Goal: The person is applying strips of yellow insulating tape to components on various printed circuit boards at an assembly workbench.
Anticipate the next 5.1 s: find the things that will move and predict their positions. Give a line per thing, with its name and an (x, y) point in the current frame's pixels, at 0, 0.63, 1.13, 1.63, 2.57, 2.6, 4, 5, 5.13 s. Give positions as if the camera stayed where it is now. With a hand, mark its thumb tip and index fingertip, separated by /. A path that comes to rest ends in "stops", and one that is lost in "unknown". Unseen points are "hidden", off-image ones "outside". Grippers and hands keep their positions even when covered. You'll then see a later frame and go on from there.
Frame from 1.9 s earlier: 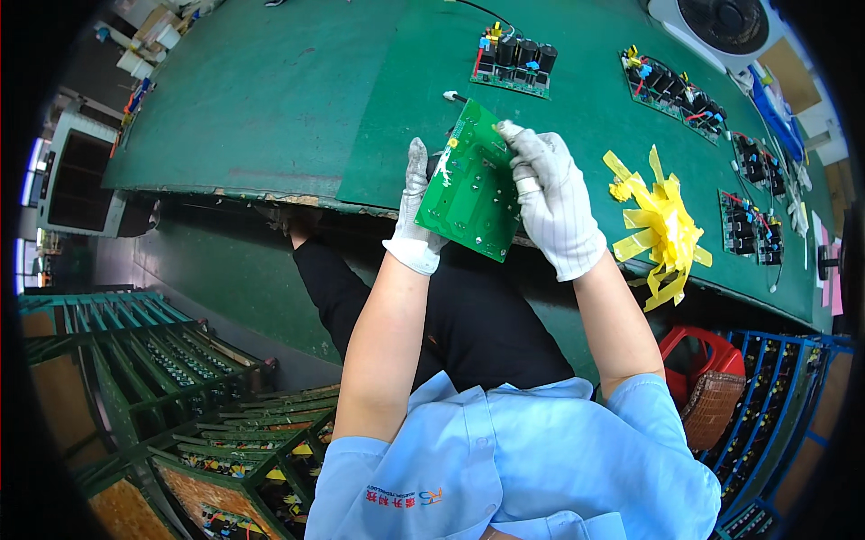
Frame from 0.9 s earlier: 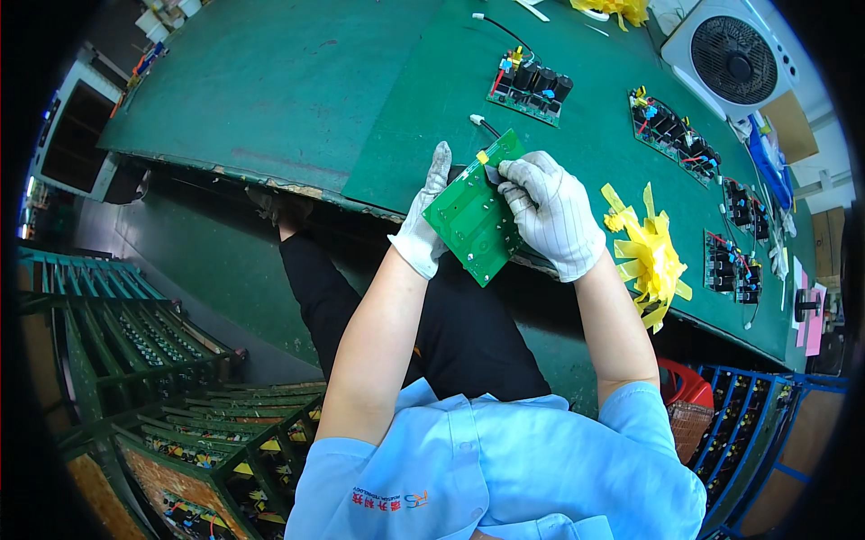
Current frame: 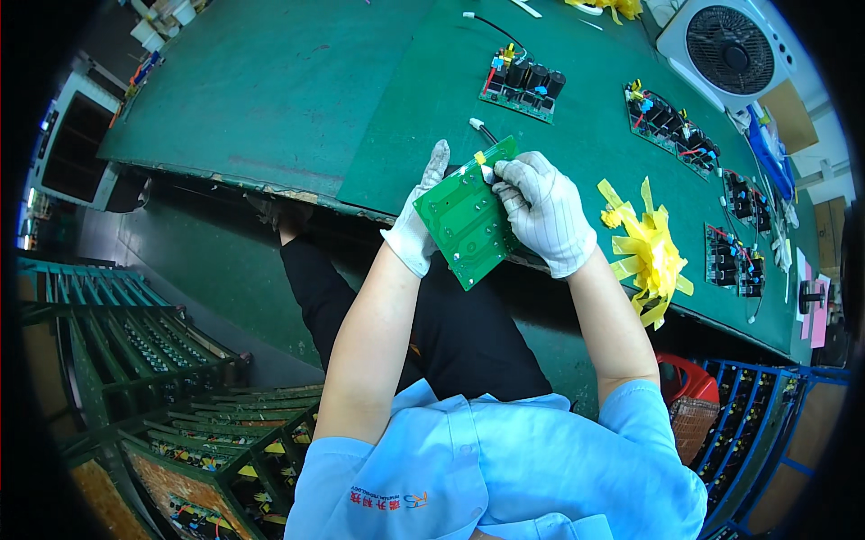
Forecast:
small yellow tape piece: (480, 158) (480, 157) (478, 157) (481, 158) (644, 186) (645, 186) hidden hidden hidden
right hand: (504, 188)/(498, 173) (502, 189)/(483, 156) (508, 193)/(482, 157) (511, 188)/(484, 157) (650, 208)/(644, 191) (647, 212)/(641, 196) (495, 193)/(495, 179) stops

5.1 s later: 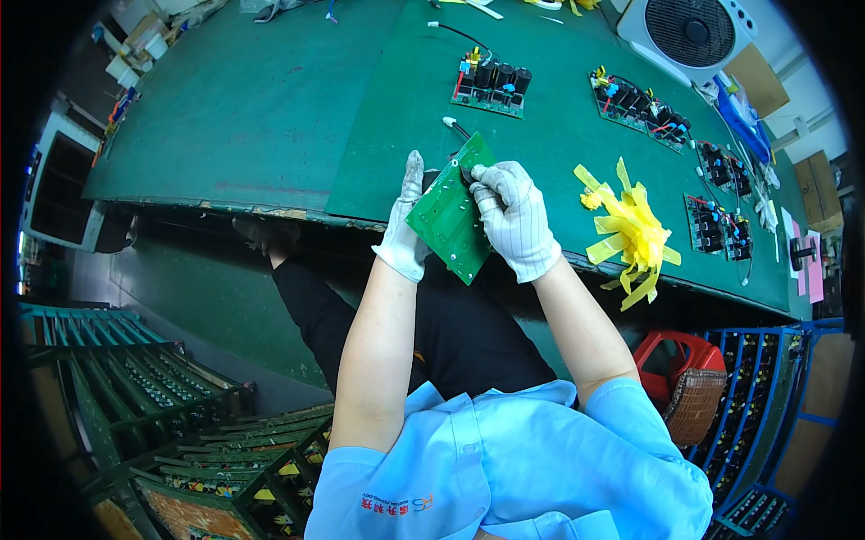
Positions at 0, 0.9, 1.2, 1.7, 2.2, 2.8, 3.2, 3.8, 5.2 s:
green circuit board with black capacitors: (454, 209) (453, 210) (455, 210) (455, 201) (490, 167) (476, 193) (469, 198) (485, 193) (544, 67)
left hand: (405, 154)/(467, 161) (405, 152)/(466, 163) (406, 154)/(466, 163) (393, 155)/(461, 150) (518, 145)/(474, 159) (414, 121)/(405, 126) (410, 154)/(398, 158) (410, 156)/(397, 156) (399, 167)/(392, 169)

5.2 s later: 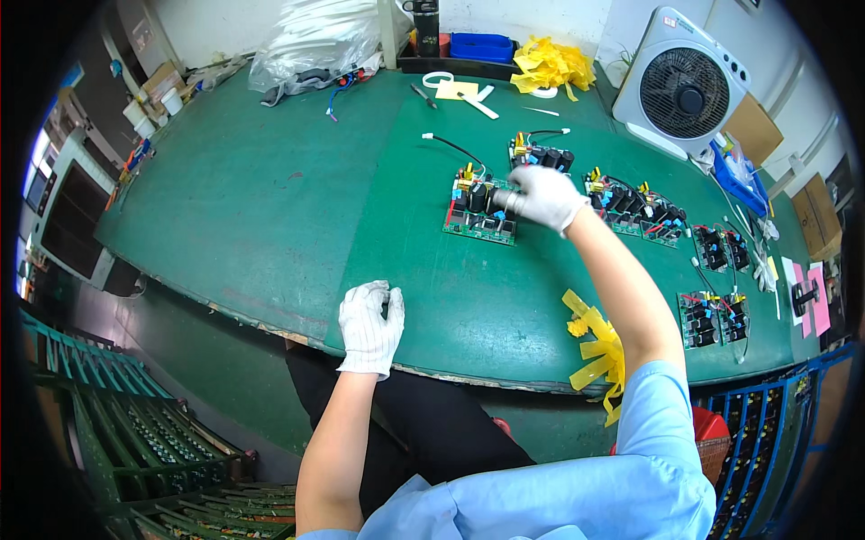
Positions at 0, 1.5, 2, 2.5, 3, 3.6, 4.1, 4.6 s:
green circuit board with black capacitors: (482, 211) (430, 327) (424, 337) (427, 340) (429, 335) (428, 334) (428, 334) (433, 327)
small blade knife: hidden (491, 344) (474, 352) (472, 352) (473, 342) (464, 333) (461, 329) hidden
left hand: (395, 295)/(388, 297) (445, 297)/(424, 308) (468, 317)/(463, 300) (472, 305)/(461, 294) (469, 299)/(461, 291) (456, 286)/(457, 284) (452, 280)/(460, 268) (426, 273)/(426, 254)
right hand: (499, 197)/(517, 188) (504, 358)/(502, 344) (491, 367)/(485, 353) (487, 367)/(483, 353) (486, 359)/(483, 340) (484, 353)/(470, 327) (477, 347)/(466, 324) (479, 343)/(473, 328)

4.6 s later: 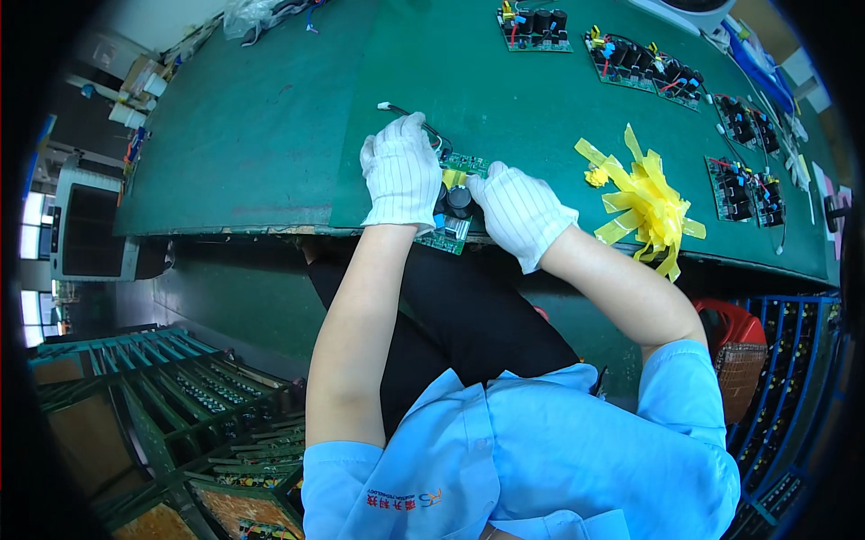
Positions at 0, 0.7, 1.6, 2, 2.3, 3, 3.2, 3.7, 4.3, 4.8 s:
small blade knife: hidden hidden hidden hidden hidden (444, 178) (443, 152) (452, 176) (593, 96) (665, 198)
yellow tape strip: (454, 178) (446, 174) (445, 178) (444, 175) (446, 173) (431, 173) (442, 171) (432, 173) (565, 101) (652, 191)
left hand: (421, 136)/(419, 117) (409, 133)/(405, 113) (395, 134)/(392, 116) stops
right hand: (488, 199)/(480, 185) (476, 173)/(463, 169) (492, 176)/(470, 174) (485, 168)/(484, 166) (501, 182)/(467, 148) (472, 179)/(454, 172) (461, 159)/(449, 153) (470, 182)/(465, 176) (591, 99)/(593, 93) (674, 202)/(662, 186)

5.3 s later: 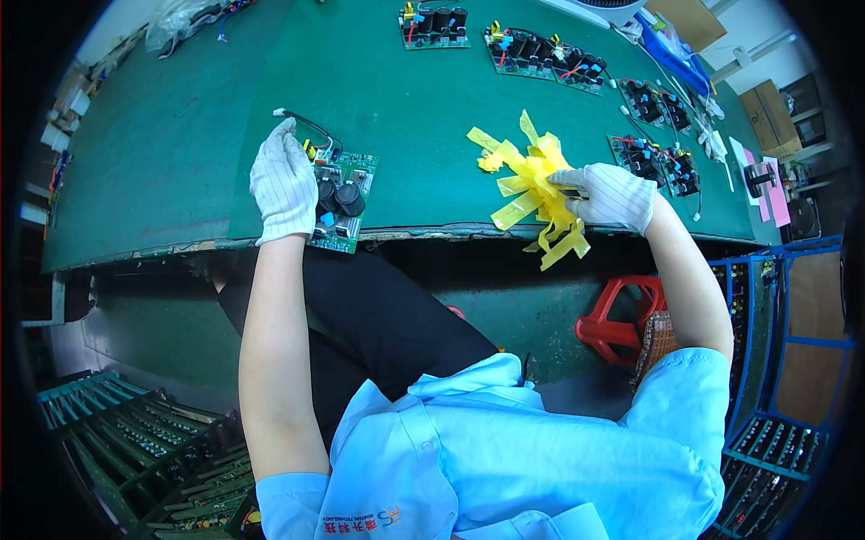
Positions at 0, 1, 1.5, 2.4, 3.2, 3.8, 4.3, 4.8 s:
green circuit board with black capacitors: (338, 200) (335, 197) (304, 185) (321, 204) stops
small blade knife: (573, 193) (493, 199) (435, 206) (348, 196) stops
left hand: (290, 136)/(289, 123) (367, 206)/(337, 194) (247, 163)/(292, 134) (264, 165)/(312, 154) (267, 166)/(314, 155) (266, 163)/(309, 156) (269, 167)/(310, 162) (266, 164)/(312, 150)
right hand: (575, 203)/(554, 179) (500, 267)/(499, 202) (437, 218)/(440, 192) (360, 209)/(354, 188) (355, 204)/(354, 188) (357, 209)/(355, 194) (355, 213)/(351, 195) (353, 205)/(354, 167)

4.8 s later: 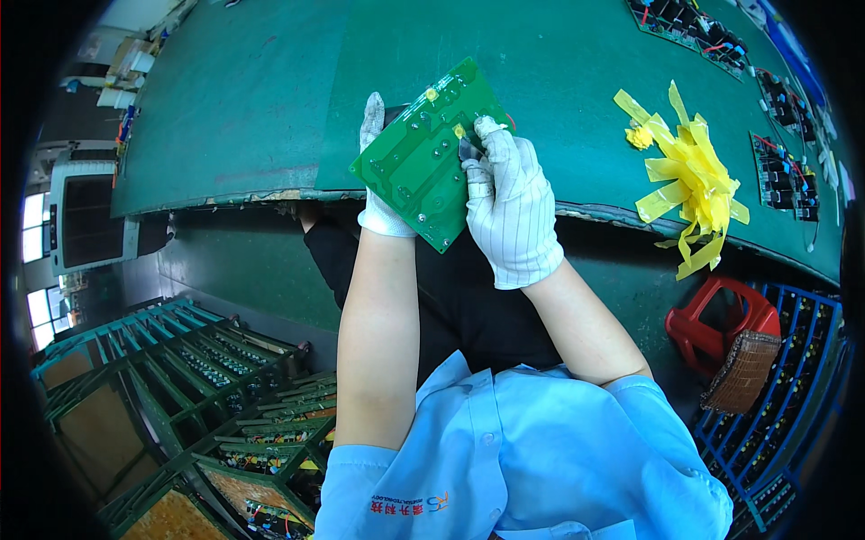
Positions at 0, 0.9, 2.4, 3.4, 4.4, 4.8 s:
small blade knife: (466, 148) hidden (444, 99) (456, 107) stops
small yellow tape piece: (459, 131) (496, 103) hidden hidden hidden hidden
left hand: (362, 106)/(423, 92) (364, 105)/(428, 86) (373, 99)/(447, 85) (370, 100)/(455, 84) (369, 102)/(455, 88) (367, 100)/(444, 85)
right hand: (474, 163)/(480, 119) (514, 133)/(504, 102) (456, 109)/(449, 78) (467, 121)/(458, 80) (468, 115)/(454, 66) (470, 117)/(445, 70)

